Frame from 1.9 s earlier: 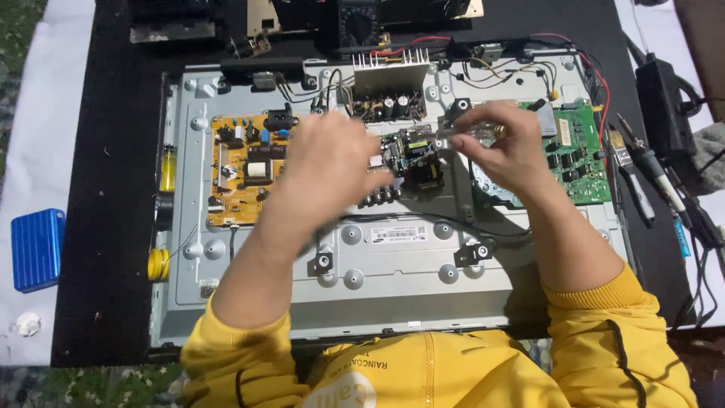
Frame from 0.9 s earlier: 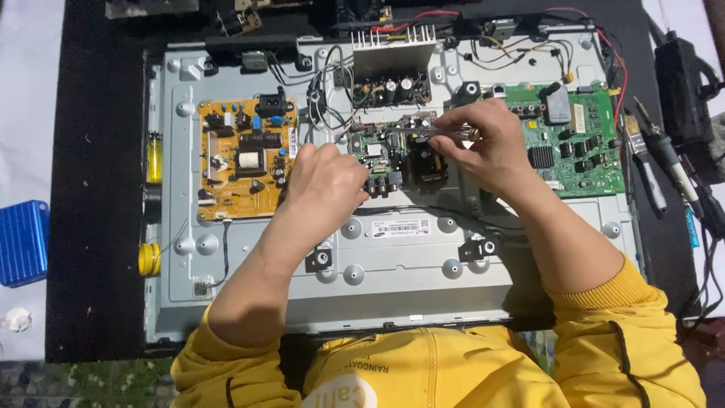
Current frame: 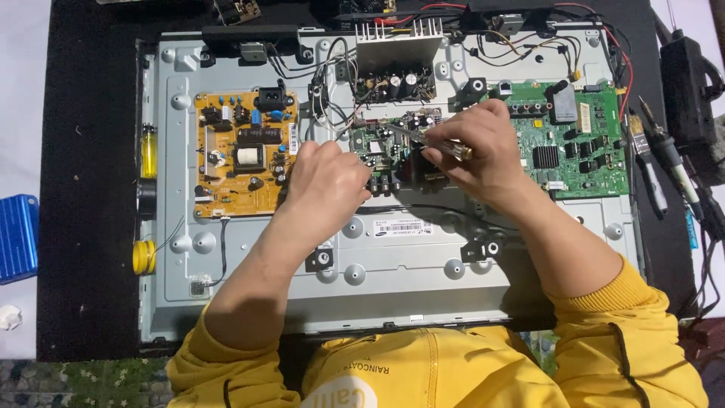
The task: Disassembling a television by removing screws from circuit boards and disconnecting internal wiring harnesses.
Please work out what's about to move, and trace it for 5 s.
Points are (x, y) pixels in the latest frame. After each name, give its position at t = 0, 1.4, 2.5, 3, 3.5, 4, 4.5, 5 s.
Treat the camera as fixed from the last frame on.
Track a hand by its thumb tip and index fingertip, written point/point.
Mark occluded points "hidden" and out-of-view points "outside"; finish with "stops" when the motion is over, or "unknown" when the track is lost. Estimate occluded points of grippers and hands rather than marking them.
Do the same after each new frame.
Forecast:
clear-handled screwdriver with brass cap: (434, 142) (443, 155) (443, 142) (440, 147) (450, 150) (448, 153) (447, 156) (453, 159)
right hand: (424, 149)/(426, 136) (428, 156)/(440, 152) (434, 142)/(440, 138) (429, 148)/(439, 143) (434, 156)/(450, 144) (432, 162)/(449, 149) (432, 159)/(440, 155) (425, 163)/(438, 157)

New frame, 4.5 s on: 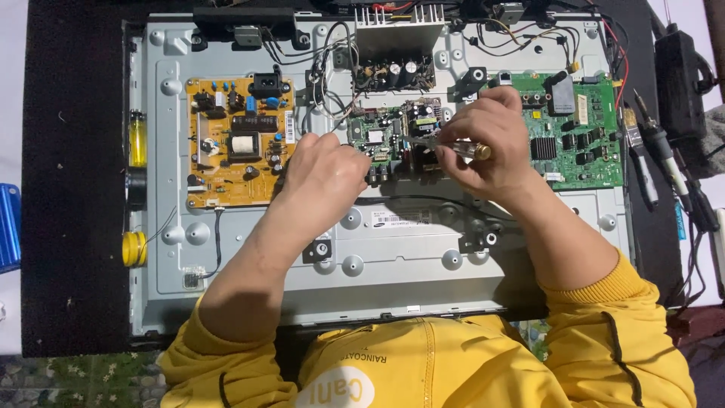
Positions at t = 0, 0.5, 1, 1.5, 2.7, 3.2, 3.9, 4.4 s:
clear-handled screwdriver with brass cap: (449, 145) (455, 148) (468, 158) (434, 107) (482, 73) (509, 138) (495, 131) (485, 142)
left hand: (358, 187)/(356, 178) (366, 189)/(355, 183) (366, 189)/(361, 171) (365, 189)/(358, 173) (369, 191)/(361, 170) (417, 161)/(417, 127) (410, 119)/(407, 125) (412, 125)/(404, 136)
right hand: (434, 148)/(442, 144) (427, 152)/(440, 147) (442, 173)/(455, 159) (409, 127)/(414, 126) (462, 71)/(477, 60) (493, 138)/(498, 126) (480, 133)/(479, 123) (464, 139)/(460, 129)

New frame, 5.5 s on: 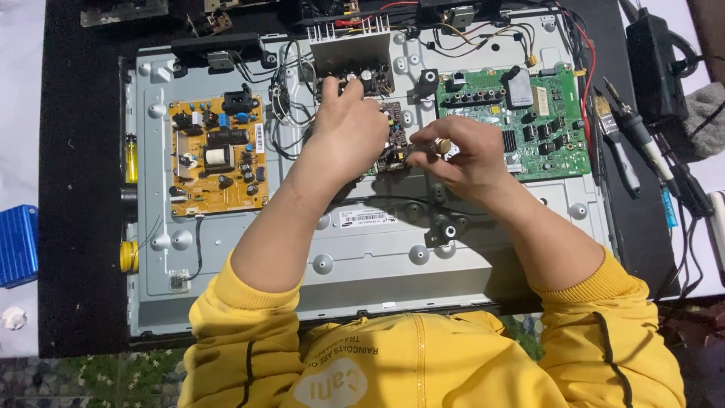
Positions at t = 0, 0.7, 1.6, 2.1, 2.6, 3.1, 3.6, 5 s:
clear-handled screwdriver with brass cap: (428, 148) (418, 162) (426, 163) (425, 162) (433, 160) (430, 160) (426, 157) (436, 119)
left hand: (370, 131)/(364, 145) (360, 131)/(364, 150) (356, 133)/(362, 151) (356, 133)/(364, 151) (354, 134)/(362, 153) (354, 136)/(362, 152) (357, 134)/(363, 153) (362, 139)/(357, 149)
right hand: (410, 150)/(412, 137) (407, 161)/(403, 156) (416, 162)/(411, 158) (418, 160)/(406, 158) (435, 165)/(416, 162) (429, 159)/(416, 159) (422, 157)/(416, 153) (431, 117)/(424, 107)

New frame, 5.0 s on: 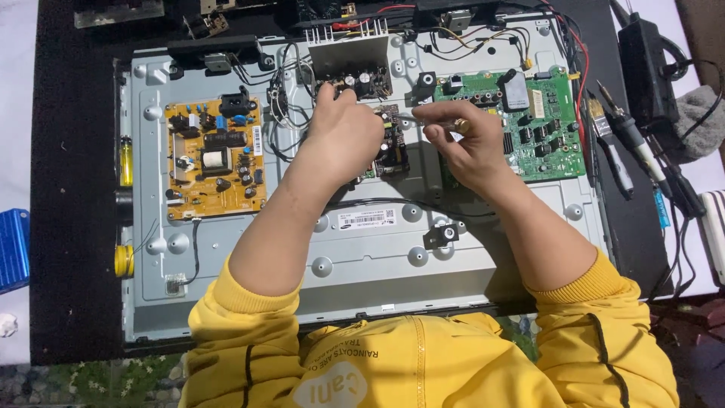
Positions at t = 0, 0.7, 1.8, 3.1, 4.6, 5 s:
clear-handled screwdriver with brass cap: (434, 121) (451, 123) (432, 157) (434, 138) (440, 131) (429, 124)
left hand: (360, 141)/(355, 151) (361, 141)/(355, 153) (363, 137)/(358, 149) (372, 116)/(372, 128) stops
right hand: (429, 119)/(422, 109) (449, 118)/(438, 104) (422, 159)/(406, 149) (424, 136)/(412, 126) (438, 127)/(428, 116) (429, 124)/(420, 112)

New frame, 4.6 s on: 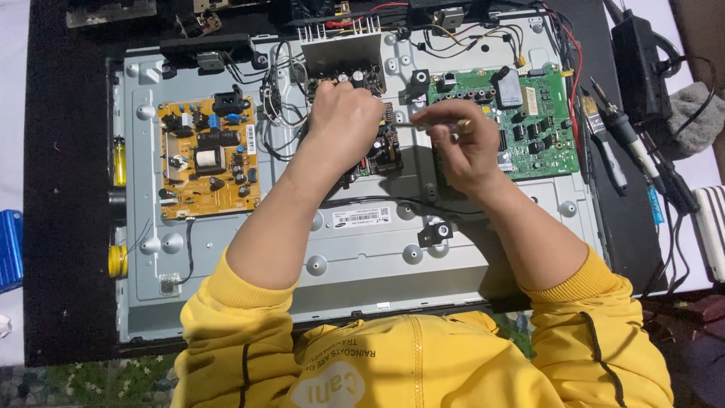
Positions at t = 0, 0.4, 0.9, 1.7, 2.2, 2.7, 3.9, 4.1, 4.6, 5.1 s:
left hand: (365, 114)/(368, 125) (365, 113)/(367, 126) (364, 114)/(366, 128) (348, 122)/(365, 128) (347, 121)/(365, 127) (345, 124)/(365, 128) (351, 119)/(366, 127) (350, 120)/(366, 127) (349, 121)/(367, 126) (344, 123)/(365, 128)
right hand: (432, 122)/(422, 111) (423, 119)/(414, 107) (428, 118)/(421, 104) (432, 125)/(427, 112) (429, 123)/(423, 112) (427, 122)/(420, 112) (422, 137)/(419, 125) (422, 139)/(422, 121) (419, 136)/(419, 124) (428, 136)/(424, 118)

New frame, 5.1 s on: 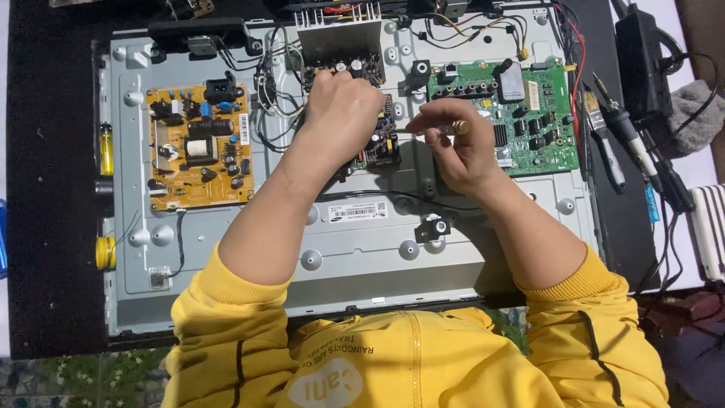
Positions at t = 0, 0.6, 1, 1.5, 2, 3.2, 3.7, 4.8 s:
clear-handled screwdriver with brass cap: (433, 129) (438, 130) (435, 135) (432, 140) (443, 131) (412, 173) (423, 162) (403, 183)
left hand: (342, 114)/(363, 120) (342, 115)/(366, 119) (345, 114)/(365, 119) (346, 114)/(368, 117) (345, 114)/(366, 117) (354, 113)/(366, 118) (353, 117)/(364, 123) (365, 107)/(375, 118)
right hand: (430, 129)/(426, 110) (433, 130)/(428, 118) (426, 135)/(422, 125) (424, 138)/(413, 128) (438, 129)/(433, 117) (413, 170)/(397, 169) (418, 159)/(403, 157) (405, 187)/(390, 182)

